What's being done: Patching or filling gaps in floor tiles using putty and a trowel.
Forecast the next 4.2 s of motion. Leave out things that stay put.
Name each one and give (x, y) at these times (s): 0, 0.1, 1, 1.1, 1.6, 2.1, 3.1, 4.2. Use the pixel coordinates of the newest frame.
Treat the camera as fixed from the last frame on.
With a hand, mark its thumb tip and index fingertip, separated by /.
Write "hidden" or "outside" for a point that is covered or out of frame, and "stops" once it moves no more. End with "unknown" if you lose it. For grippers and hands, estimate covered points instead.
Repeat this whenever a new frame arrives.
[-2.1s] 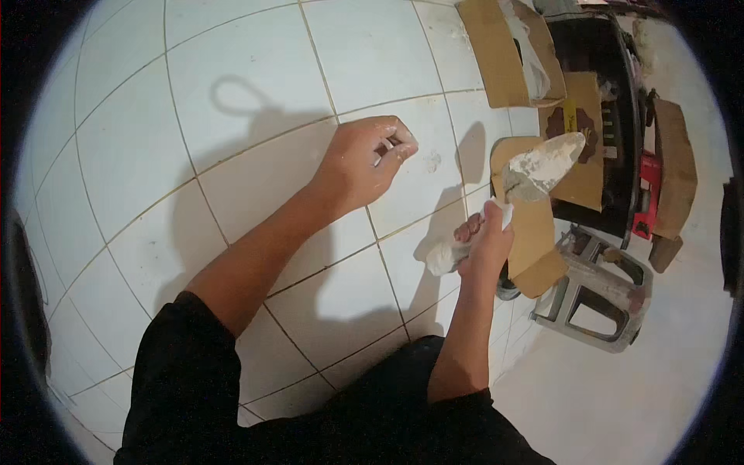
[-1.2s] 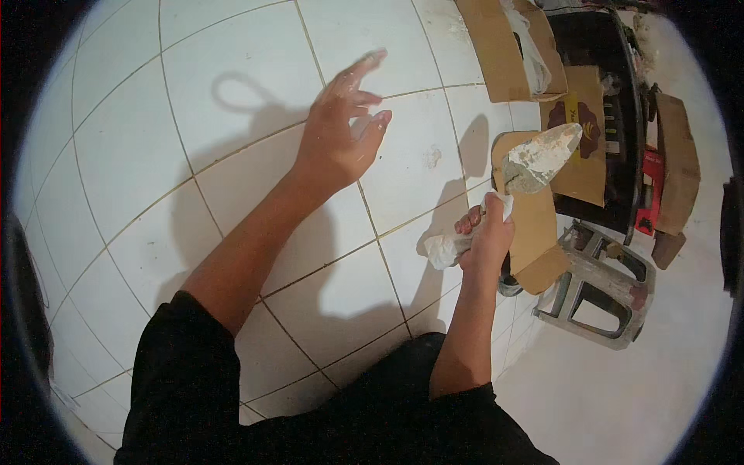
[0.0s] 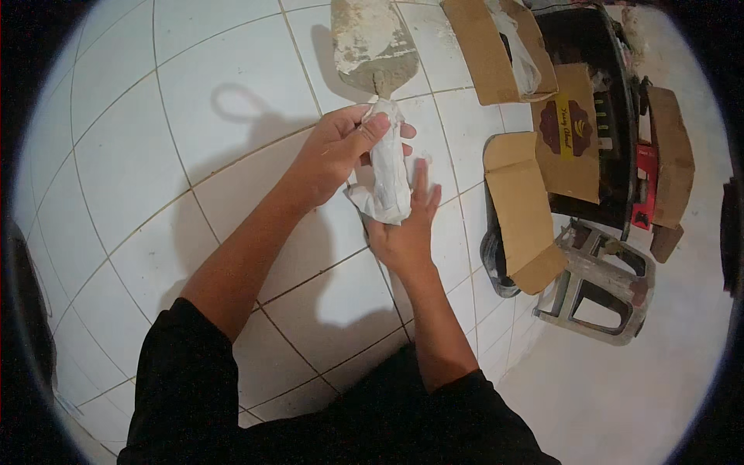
metal trowel with white-wrapped handle: (380, 93) (375, 89) (383, 97) (384, 96) (377, 97) (427, 162) (456, 177) (476, 195)
left hand: (383, 113)/(402, 128) (379, 108)/(400, 122) (389, 112)/(402, 130) (388, 112)/(403, 130) (379, 110)/(394, 130) (422, 186)/(419, 191) (395, 211)/(410, 183) (393, 203)/(393, 152)
right hand: (375, 206)/(401, 163) (387, 196)/(417, 157) (407, 192)/(424, 156) (419, 173)/(441, 142) (387, 227)/(414, 183) (400, 233)/(420, 197) (456, 200)/(454, 189) (408, 231)/(437, 200)

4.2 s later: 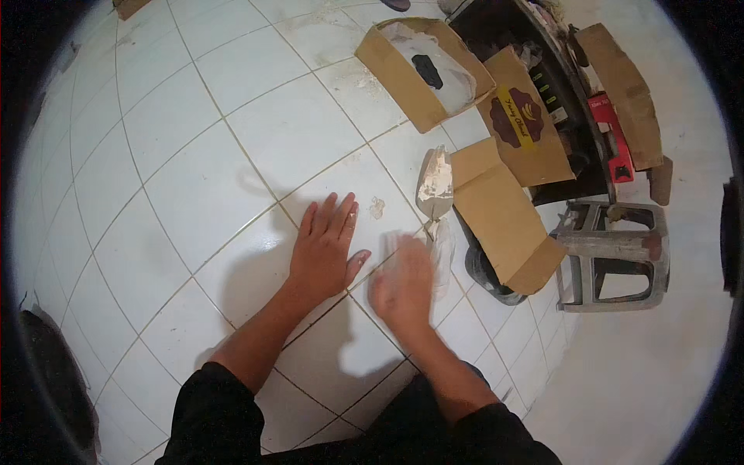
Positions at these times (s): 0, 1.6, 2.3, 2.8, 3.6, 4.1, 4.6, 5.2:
gray-handled scissors: hidden (508, 393) (510, 371) (498, 426) (495, 428) (498, 378) (470, 367) (485, 378)
left hand: (362, 252)/(349, 208) (291, 204)/(298, 176) (281, 342)/(290, 318) (483, 424)/(491, 411) (509, 408)/(502, 402) (280, 323)/(262, 313) (296, 333)/(284, 333) (281, 354)/(257, 350)
right hand: (384, 273)/(400, 237) (499, 386)/(498, 385) (500, 362)/(502, 357) (505, 411)/(505, 406) (509, 426)/(506, 423) (507, 367)/(498, 365) (475, 364)/(469, 362) (515, 371)/(507, 375)

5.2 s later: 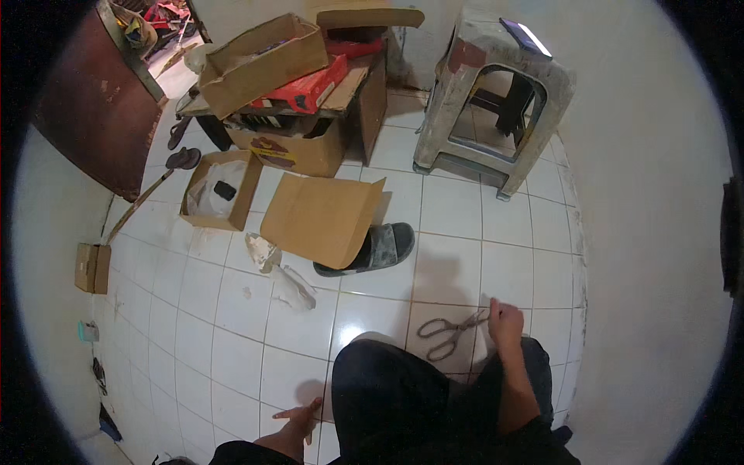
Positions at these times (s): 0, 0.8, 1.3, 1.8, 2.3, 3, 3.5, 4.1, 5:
gray-handled scissors: (456, 331) (456, 331) (456, 331) (456, 331) (456, 331) (454, 330) (461, 321) (455, 314) (381, 426)
left hand: (319, 401)/(316, 409) (321, 410)/(284, 428) (319, 411)/(278, 423) (315, 411)/(293, 427) (327, 409)/(287, 422) (317, 389)/(287, 405) (315, 389)/(294, 387) (358, 397)/(350, 377) (348, 388)/(343, 372)
right hand: (498, 302)/(499, 309) (521, 34)/(529, 43) (517, 29)/(522, 39) (516, 31)/(519, 37) (523, 28)/(527, 33) (456, 323)/(461, 317) (439, 337)/(451, 321) (453, 325)/(458, 323) (390, 427)/(392, 418)

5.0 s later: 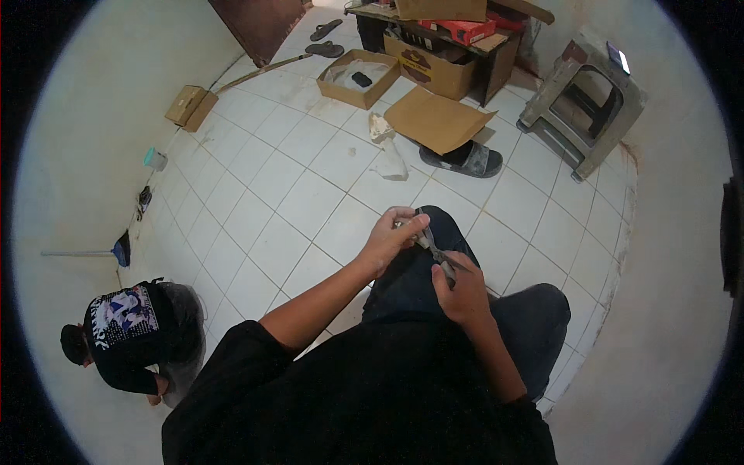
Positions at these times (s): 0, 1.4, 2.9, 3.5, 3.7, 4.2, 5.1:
gray-handled scissors: (436, 251) (420, 254) (390, 180) (381, 184) stops
left hand: (421, 214)/(415, 215) (426, 235)/(425, 224) (317, 255)/(289, 269) (314, 255)/(296, 264) (311, 256)/(290, 266) (311, 254)/(296, 264) (315, 253)/(299, 267)
right hand: (437, 266)/(440, 263) (414, 279)/(421, 251) (387, 173)/(385, 169) (380, 176)/(376, 172) stops

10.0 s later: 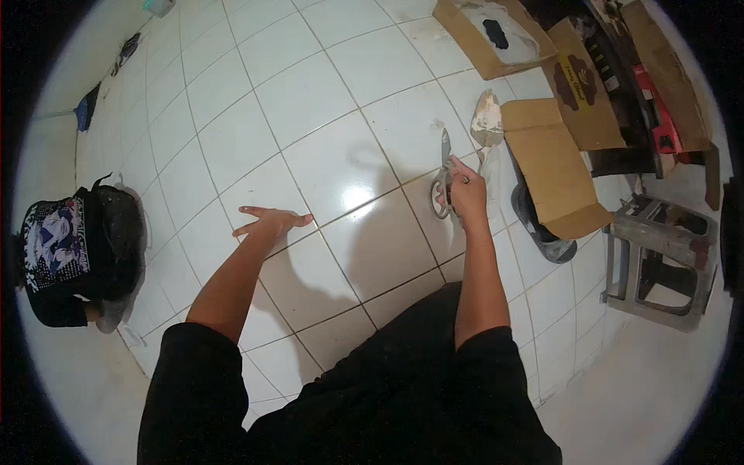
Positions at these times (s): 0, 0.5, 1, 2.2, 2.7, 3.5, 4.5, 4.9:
gray-handled scissors: (444, 174) (437, 176) (436, 175) (441, 171) (430, 166) (434, 179) (440, 173) (437, 171)
left hand: (306, 221)/(281, 220) (306, 220)/(280, 216) (304, 218)/(272, 218) (304, 222)/(268, 211) (300, 216)/(255, 207) (302, 218)/(265, 202) (309, 224)/(271, 206) (307, 224)/(270, 206)
right hand: (450, 168)/(446, 159) (450, 167)/(445, 159) (449, 168)/(443, 159) (449, 166)/(442, 156) (438, 167)/(442, 155) (439, 195)/(456, 193) (443, 197)/(457, 188) (464, 188)/(477, 178)

